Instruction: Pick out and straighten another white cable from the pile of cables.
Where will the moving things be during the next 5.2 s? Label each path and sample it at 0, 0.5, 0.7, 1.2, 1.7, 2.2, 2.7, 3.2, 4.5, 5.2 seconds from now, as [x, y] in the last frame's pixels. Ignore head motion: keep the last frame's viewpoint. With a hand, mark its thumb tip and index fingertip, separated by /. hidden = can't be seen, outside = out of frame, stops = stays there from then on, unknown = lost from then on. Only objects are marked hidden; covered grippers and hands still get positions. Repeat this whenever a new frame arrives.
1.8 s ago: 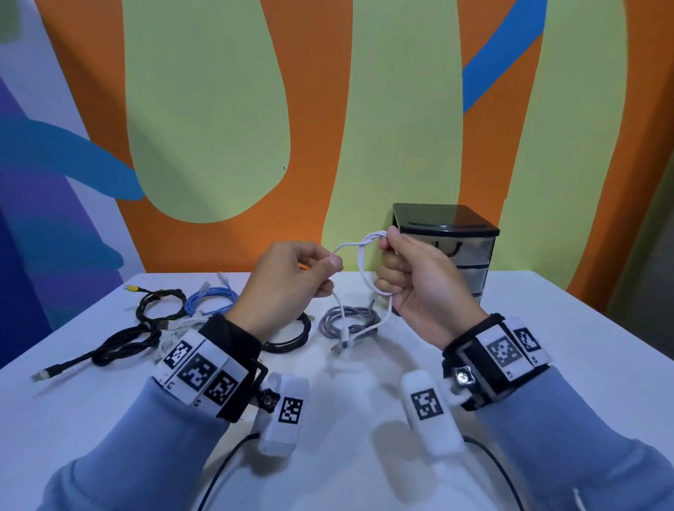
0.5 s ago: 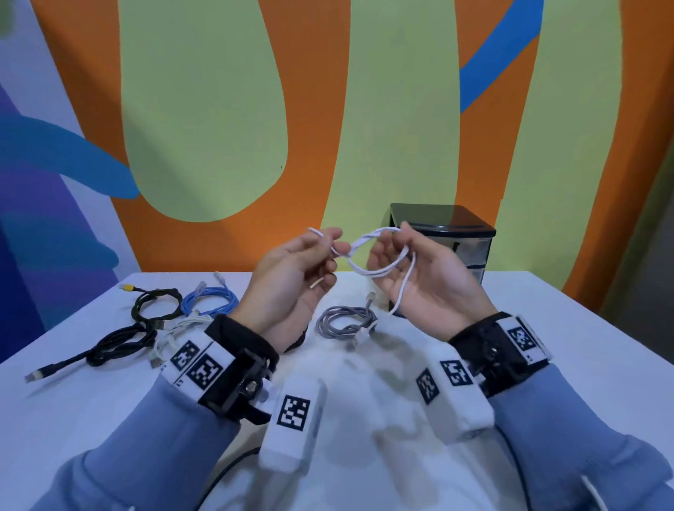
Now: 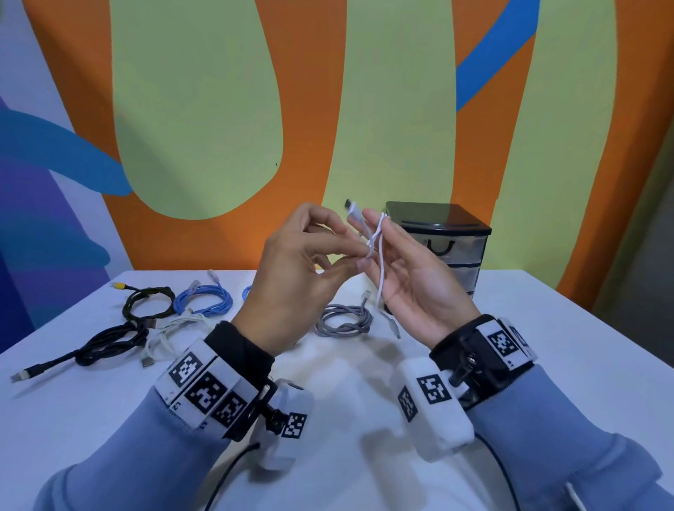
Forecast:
thin white USB cable: [376, 253] [360, 271] [352, 258] [341, 288] [345, 262] [347, 263] [356, 252] [379, 238] [338, 261] [338, 252]
left hand: [365, 262]/[367, 250] [363, 278]/[355, 261] [355, 256]/[337, 243] [345, 269]/[336, 278] [329, 253]/[335, 259] [344, 248]/[342, 257] [352, 248]/[326, 243] [347, 267]/[348, 294] [335, 271]/[329, 248] [298, 236]/[309, 238]
right hand: [386, 222]/[362, 217] [360, 242]/[339, 246] [351, 243]/[332, 243] [343, 253]/[333, 259] [361, 243]/[355, 244] [365, 253]/[338, 248] [368, 239]/[353, 241] [409, 224]/[407, 227] [355, 241]/[334, 249] [369, 235]/[362, 244]

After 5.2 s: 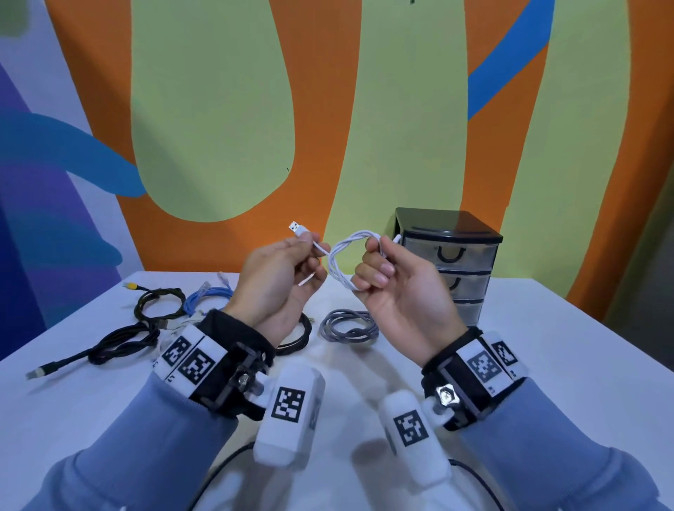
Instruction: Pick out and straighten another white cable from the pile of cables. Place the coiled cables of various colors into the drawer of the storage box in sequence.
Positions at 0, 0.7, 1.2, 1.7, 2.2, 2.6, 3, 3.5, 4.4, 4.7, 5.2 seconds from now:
thin white USB cable: [350, 257] [374, 276] [377, 289] [357, 286] [343, 270] [333, 278] [346, 279] [349, 286] [330, 310] [320, 363] [313, 368]
left hand: [311, 240]/[321, 242] [354, 261]/[360, 254] [370, 288]/[364, 273] [340, 286]/[335, 300] [335, 249]/[329, 246] [323, 257]/[318, 258] [334, 271]/[331, 252] [324, 250]/[329, 240] [316, 292]/[322, 286] [309, 344]/[314, 343] [371, 318]/[367, 289]
right hand: [382, 240]/[375, 250] [379, 256]/[362, 261] [366, 264]/[355, 272] [363, 260]/[349, 268] [356, 267]/[357, 268] [348, 276]/[347, 281] [365, 279]/[356, 282] [360, 258]/[377, 281] [384, 263]/[374, 276] [441, 251]/[438, 240] [467, 246]/[456, 229]

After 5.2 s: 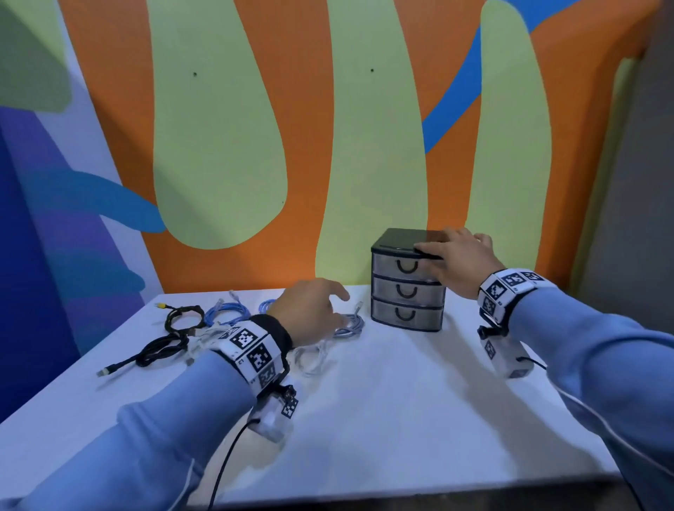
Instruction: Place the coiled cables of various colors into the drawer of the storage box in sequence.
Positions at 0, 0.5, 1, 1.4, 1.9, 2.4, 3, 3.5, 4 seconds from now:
translucent drawer with black handle: [406, 267] [407, 273] [407, 284] [403, 306] [396, 317] [381, 322] stops
left hand: [350, 315]/[348, 294] [402, 316]/[412, 264] [392, 303]/[396, 286] [394, 328]/[392, 311] [395, 341]/[388, 323] unknown
right hand: [422, 256]/[416, 244] [430, 253]/[415, 249] [431, 233]/[420, 253] [431, 258]/[419, 254] [428, 261]/[418, 252] unknown

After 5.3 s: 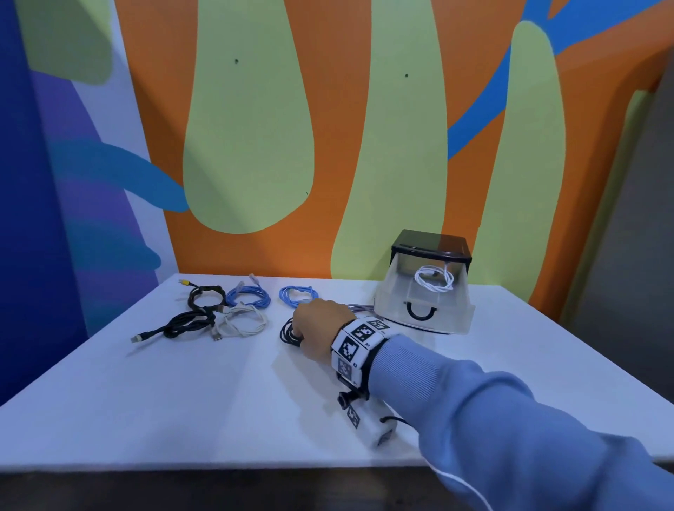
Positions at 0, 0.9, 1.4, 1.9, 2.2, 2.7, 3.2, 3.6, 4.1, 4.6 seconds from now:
gray braided coiled cable: [361, 309] [361, 309] hidden hidden hidden hidden [463, 282] [463, 282] hidden hidden
translucent drawer with black handle: [422, 301] [422, 301] [422, 301] [422, 301] [422, 301] [422, 301] [422, 301] [438, 303] [434, 283] [419, 265]

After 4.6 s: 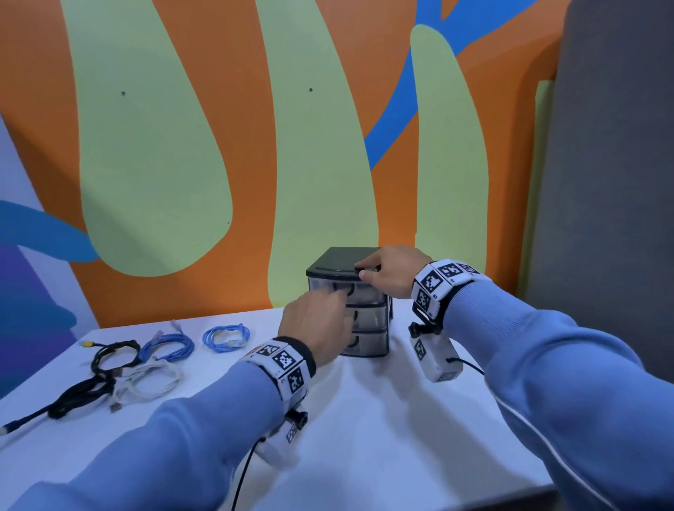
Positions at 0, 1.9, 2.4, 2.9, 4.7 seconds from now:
light blue coiled cable: [226, 337] [226, 337] hidden hidden [315, 324]
translucent drawer with black handle: [359, 318] [305, 351] stops

